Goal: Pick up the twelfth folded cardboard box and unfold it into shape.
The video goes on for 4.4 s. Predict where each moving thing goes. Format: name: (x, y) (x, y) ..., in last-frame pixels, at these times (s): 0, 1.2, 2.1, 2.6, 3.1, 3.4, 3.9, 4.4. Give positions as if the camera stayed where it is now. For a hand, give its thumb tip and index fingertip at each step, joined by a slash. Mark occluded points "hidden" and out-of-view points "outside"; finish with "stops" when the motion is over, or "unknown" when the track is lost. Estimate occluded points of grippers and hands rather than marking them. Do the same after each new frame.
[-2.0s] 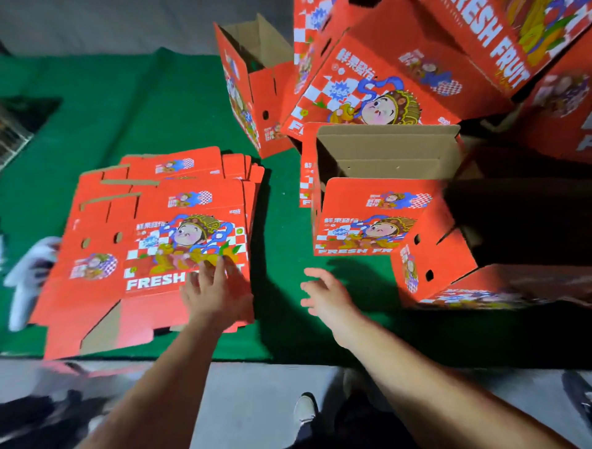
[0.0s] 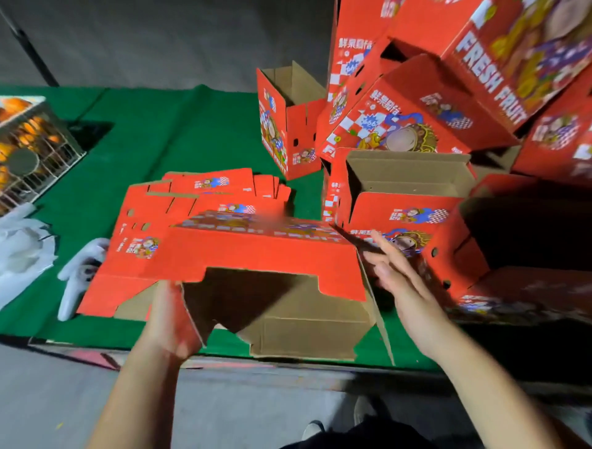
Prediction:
red fruit cardboard box: (268, 278) (342, 274) hidden hidden (347, 233) (350, 236) (345, 242) (340, 241)
left hand: (206, 257)/(230, 258) (302, 289)/(280, 250) unknown
right hand: (372, 269)/(371, 234) (371, 317)/(395, 250) unknown

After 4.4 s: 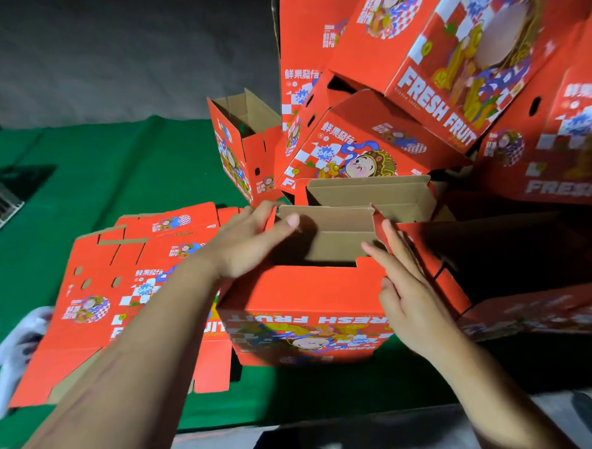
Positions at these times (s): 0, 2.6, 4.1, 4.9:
red fruit cardboard box: (310, 292) hidden (345, 213) (320, 245)

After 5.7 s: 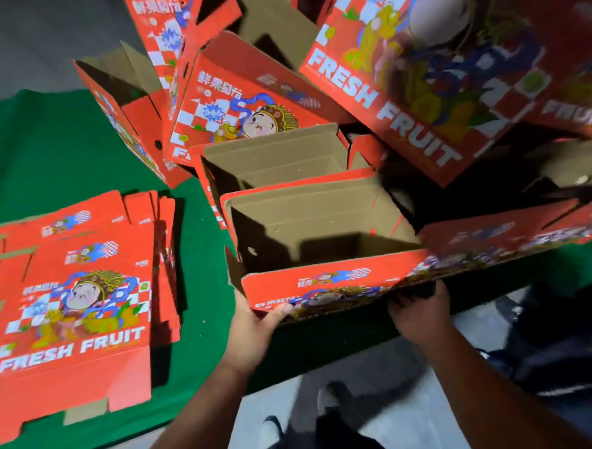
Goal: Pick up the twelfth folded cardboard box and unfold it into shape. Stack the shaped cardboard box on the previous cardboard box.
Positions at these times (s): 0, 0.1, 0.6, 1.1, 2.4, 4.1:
red fruit cardboard box: (324, 250) (326, 248) (344, 232) (397, 214) (402, 233) (402, 233)
red fruit cardboard box: (60, 319) (60, 319) (60, 319) (60, 319) (139, 317) (176, 259)
red fruit cardboard box: (504, 218) (504, 218) (500, 235) (495, 255) stops
left hand: (289, 304)/(261, 286) (291, 301)/(267, 287) (294, 299)/(278, 284) (374, 265)/(319, 245) (179, 391)/(171, 344) (27, 310)/(19, 276)
right hand: (434, 273)/(404, 272) (432, 249)/(398, 244) unknown

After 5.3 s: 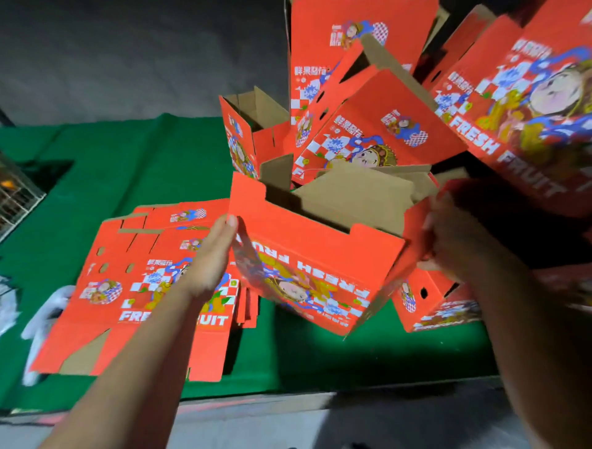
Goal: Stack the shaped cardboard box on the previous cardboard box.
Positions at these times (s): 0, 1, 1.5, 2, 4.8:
red fruit cardboard box: (324, 245) (308, 259) (306, 258) (313, 267) (363, 123)
left hand: (235, 217)/(244, 217) (215, 259)/(230, 256) (231, 252)/(225, 238) (245, 257)/(215, 217) (303, 210)/(263, 155)
right hand: (422, 216)/(405, 219) (404, 246)/(389, 229) (372, 257)/(372, 239) (383, 259)/(394, 196) (450, 180)/(471, 122)

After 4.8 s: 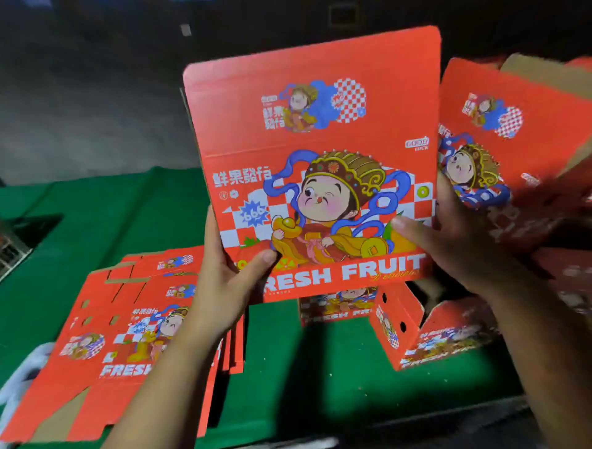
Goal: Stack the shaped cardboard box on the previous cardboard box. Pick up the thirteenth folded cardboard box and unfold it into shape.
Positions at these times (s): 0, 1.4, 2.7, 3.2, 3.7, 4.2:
red fruit cardboard box: (319, 176) (364, 177) stops
red fruit cardboard box: (116, 347) (130, 347) (161, 322) (178, 324) (177, 289) (215, 310)
left hand: (272, 251)/(236, 206) (194, 410)/(181, 369) (130, 339)/(102, 341) (188, 351)/(189, 337) (141, 331)/(167, 304) (165, 339)/(190, 316)
right hand: (392, 219)/(401, 173) (199, 376)/(212, 357) (214, 331)/(244, 289) (215, 401)/(221, 339) (250, 267)/(258, 209) (289, 300)/(286, 296)

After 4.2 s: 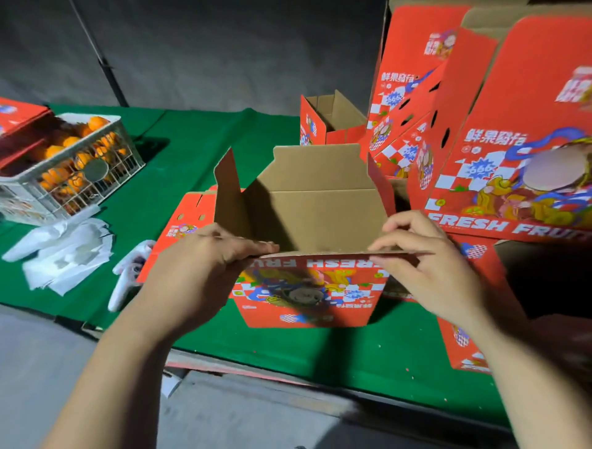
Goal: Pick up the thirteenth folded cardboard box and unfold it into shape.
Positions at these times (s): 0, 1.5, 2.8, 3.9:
red fruit cardboard box: (310, 241) (359, 292) (345, 284) (364, 296)
left hand: (255, 256)/(278, 243) (300, 286)/(294, 251) (281, 243)/(230, 186) (318, 198)/(321, 225)
right hand: (373, 258)/(370, 253) (449, 296)/(443, 280) (426, 300)/(399, 251) (435, 259)/(425, 235)

